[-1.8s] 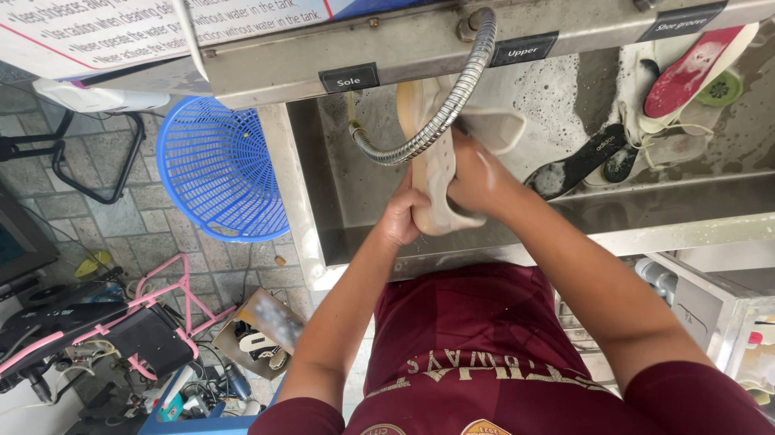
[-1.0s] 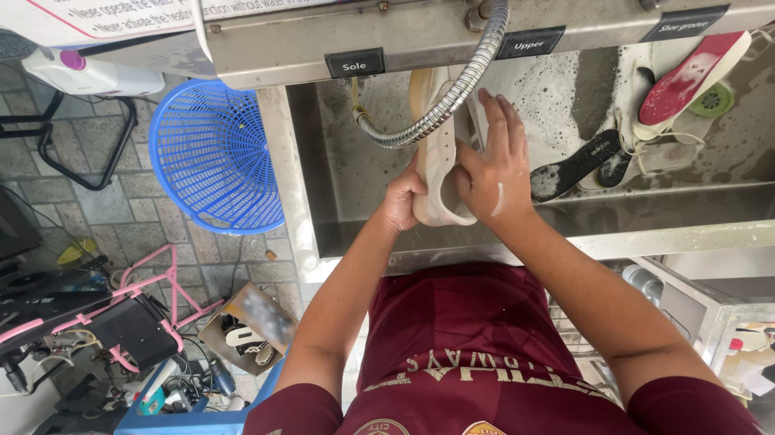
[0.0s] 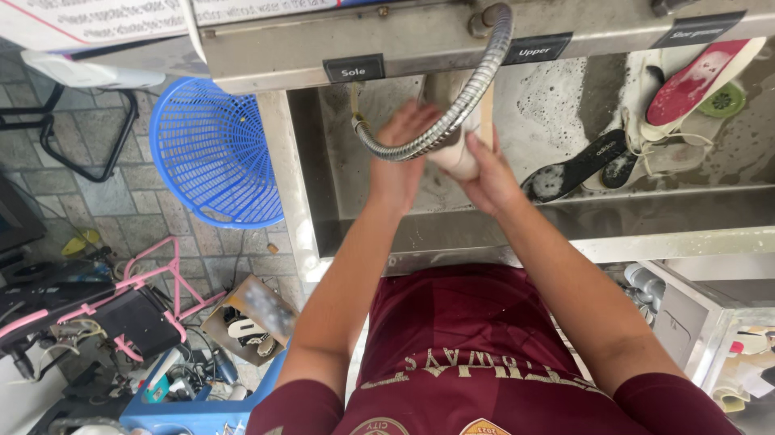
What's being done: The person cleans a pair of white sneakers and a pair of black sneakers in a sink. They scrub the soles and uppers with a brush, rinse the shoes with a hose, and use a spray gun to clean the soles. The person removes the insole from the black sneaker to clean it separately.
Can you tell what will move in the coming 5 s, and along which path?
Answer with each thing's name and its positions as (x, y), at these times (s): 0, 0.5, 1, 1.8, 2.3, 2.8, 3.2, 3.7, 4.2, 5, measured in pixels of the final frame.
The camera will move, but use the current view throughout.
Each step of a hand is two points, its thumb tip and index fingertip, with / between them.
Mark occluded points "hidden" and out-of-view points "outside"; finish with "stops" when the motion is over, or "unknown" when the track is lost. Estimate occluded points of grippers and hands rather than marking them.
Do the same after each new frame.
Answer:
white sneaker with tan sole: (460, 123) (476, 93) (487, 108) (484, 120) (477, 139) (468, 141) (472, 140) (468, 138) (465, 135) (458, 147)
left hand: (401, 118)/(417, 100) (438, 49)/(434, 54) (462, 115)/(467, 67) (457, 154)/(468, 108) (457, 137)/(458, 116) (436, 81)/(442, 66) (446, 92)/(454, 75) (437, 90)/(447, 70) (469, 121)/(467, 90) (462, 85)/(467, 89)
right hand: (473, 135)/(473, 112) (491, 76)/(496, 48) (486, 119)/(492, 70) (491, 142)/(490, 93) (467, 176)/(488, 96) (472, 97)/(459, 61) (480, 107)/(467, 68) (475, 95)/(462, 68) (463, 140)/(459, 96) (476, 198)/(477, 137)

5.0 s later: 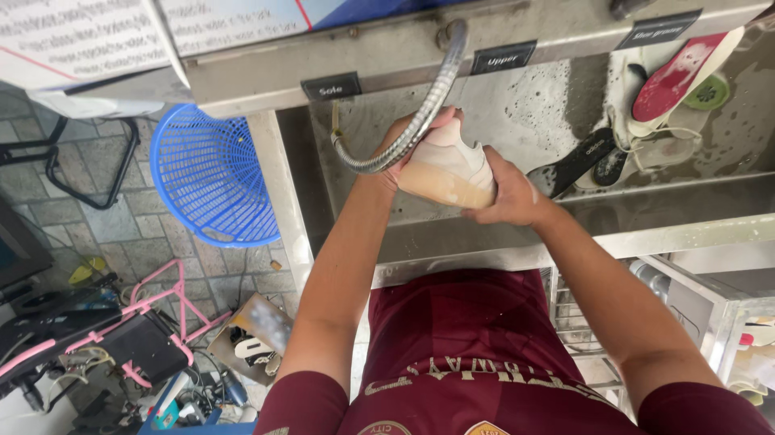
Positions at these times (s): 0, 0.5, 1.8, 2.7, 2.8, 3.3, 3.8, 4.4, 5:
white sneaker with tan sole: (446, 167) (450, 127) (466, 99) (473, 134) (480, 143) (478, 155) (503, 188) (555, 229) (672, 322)
left hand: (445, 109)/(451, 112) (421, 97)/(433, 97) (437, 100)/(437, 85) (469, 181)/(473, 158) (466, 221)/(464, 208) (459, 205)/(466, 165) (500, 220)/(507, 193) (593, 270)/(628, 248) (550, 180)/(557, 169)
right hand: (467, 215)/(465, 157) (484, 114)/(435, 120) (499, 71)/(451, 70) (515, 101)/(472, 105) (513, 113)/(471, 117) (537, 150)/(469, 136) (575, 177)/(508, 162) (575, 291)/(605, 243) (674, 338)/(706, 339)

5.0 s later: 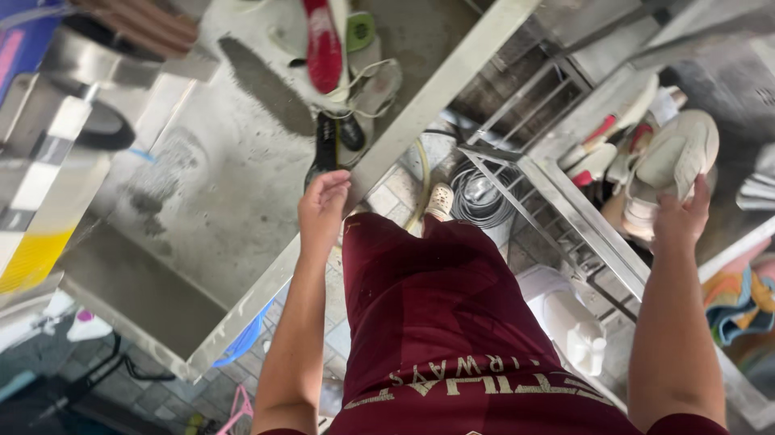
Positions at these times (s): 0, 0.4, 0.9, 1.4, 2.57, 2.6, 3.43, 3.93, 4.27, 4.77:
white sneaker with tan sole: (670, 169) (688, 162) (689, 54) stops
black insole: (323, 147) (323, 147) (393, 117) (454, 4) (480, 98) stops
left hand: (342, 189)/(343, 175) (334, 141)/(331, 130) (401, 103)/(391, 103) (438, 23)/(435, 21) (395, 110)/(378, 102) (394, 109)/(376, 105) (391, 138)/(381, 141) (292, 220)/(285, 231) (310, 234)/(291, 239) (329, 225)/(316, 220)
right hand: (659, 195)/(700, 169) (657, 189)/(705, 184) (618, 216)/(639, 215) (575, 200)/(579, 199) (564, 171)/(565, 167) (567, 176)/(567, 172) (568, 211)/(568, 207) (602, 160)/(609, 152) (660, 78)/(691, 58) (683, 82)/(708, 58)

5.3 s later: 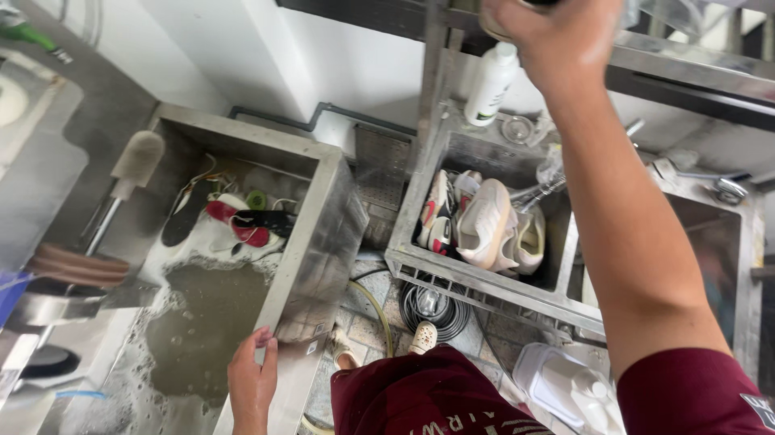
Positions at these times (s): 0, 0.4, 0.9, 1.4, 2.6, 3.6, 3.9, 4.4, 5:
black sneaker with white stripes: (521, 10) outside outside outside (130, 279) (163, 259) (172, 248) (157, 263) (172, 291)
left hand: (271, 340)/(263, 328) (196, 418)/(189, 395) outside outside outside outside outside outside outside
right hand: (498, 3)/outside (710, 278)/outside outside outside (156, 316)/(138, 288) (186, 302)/(182, 277) (208, 299)/(206, 278) (179, 308)/(171, 285) (173, 315)/(196, 297)

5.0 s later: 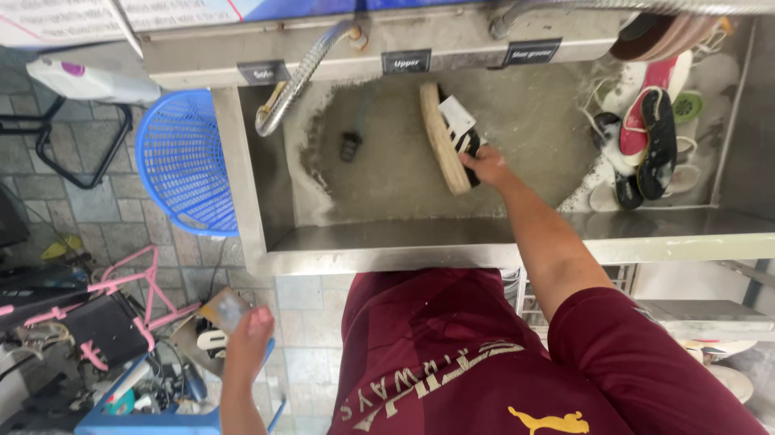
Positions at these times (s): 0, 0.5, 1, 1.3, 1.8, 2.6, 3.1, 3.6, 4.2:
black sneaker with white stripes: (451, 137) (481, 118) (471, 122) (459, 130) (459, 137) (464, 142) (454, 143) (416, 163) (423, 178)
left hand: (268, 318)/(264, 310) (242, 338)/(237, 328) (262, 342)/(260, 334) (265, 345)/(264, 337) (265, 347)/(263, 339) (249, 341)/(251, 331) (206, 291)/(202, 284) (383, 182)/(359, 135) (304, 181)/(362, 142)
right hand: (459, 155)/(464, 158) (473, 149)/(484, 152) (461, 159)/(469, 160) (445, 165)/(462, 169) (440, 161)/(457, 169) (448, 163)/(469, 157) (444, 163)/(467, 148) (429, 189)/(422, 169) (444, 201)/(436, 185)

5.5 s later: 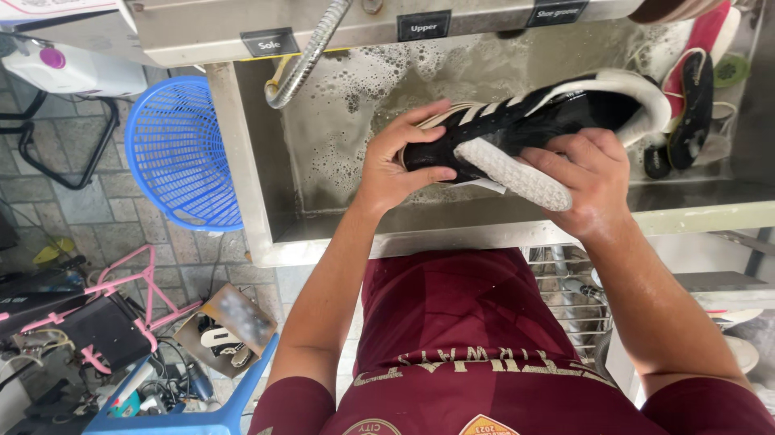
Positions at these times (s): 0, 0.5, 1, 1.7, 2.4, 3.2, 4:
black sneaker with white stripes: (533, 130) (492, 137) (469, 135) (508, 106) (527, 113) (541, 94) (496, 69)
left hand: (453, 179)/(443, 132) (421, 163)/(419, 105) (415, 53)/(423, 33) (425, 134)/(461, 136) (426, 122)/(471, 122) (328, 167)/(339, 162) (322, 183)/(334, 172)
right hand: (523, 174)/(518, 156) (604, 163)/(635, 97) (510, 121)/(451, 138) (514, 139)/(518, 112) (518, 162)/(532, 121) (533, 98)/(569, 80) (523, 65)/(480, 70)

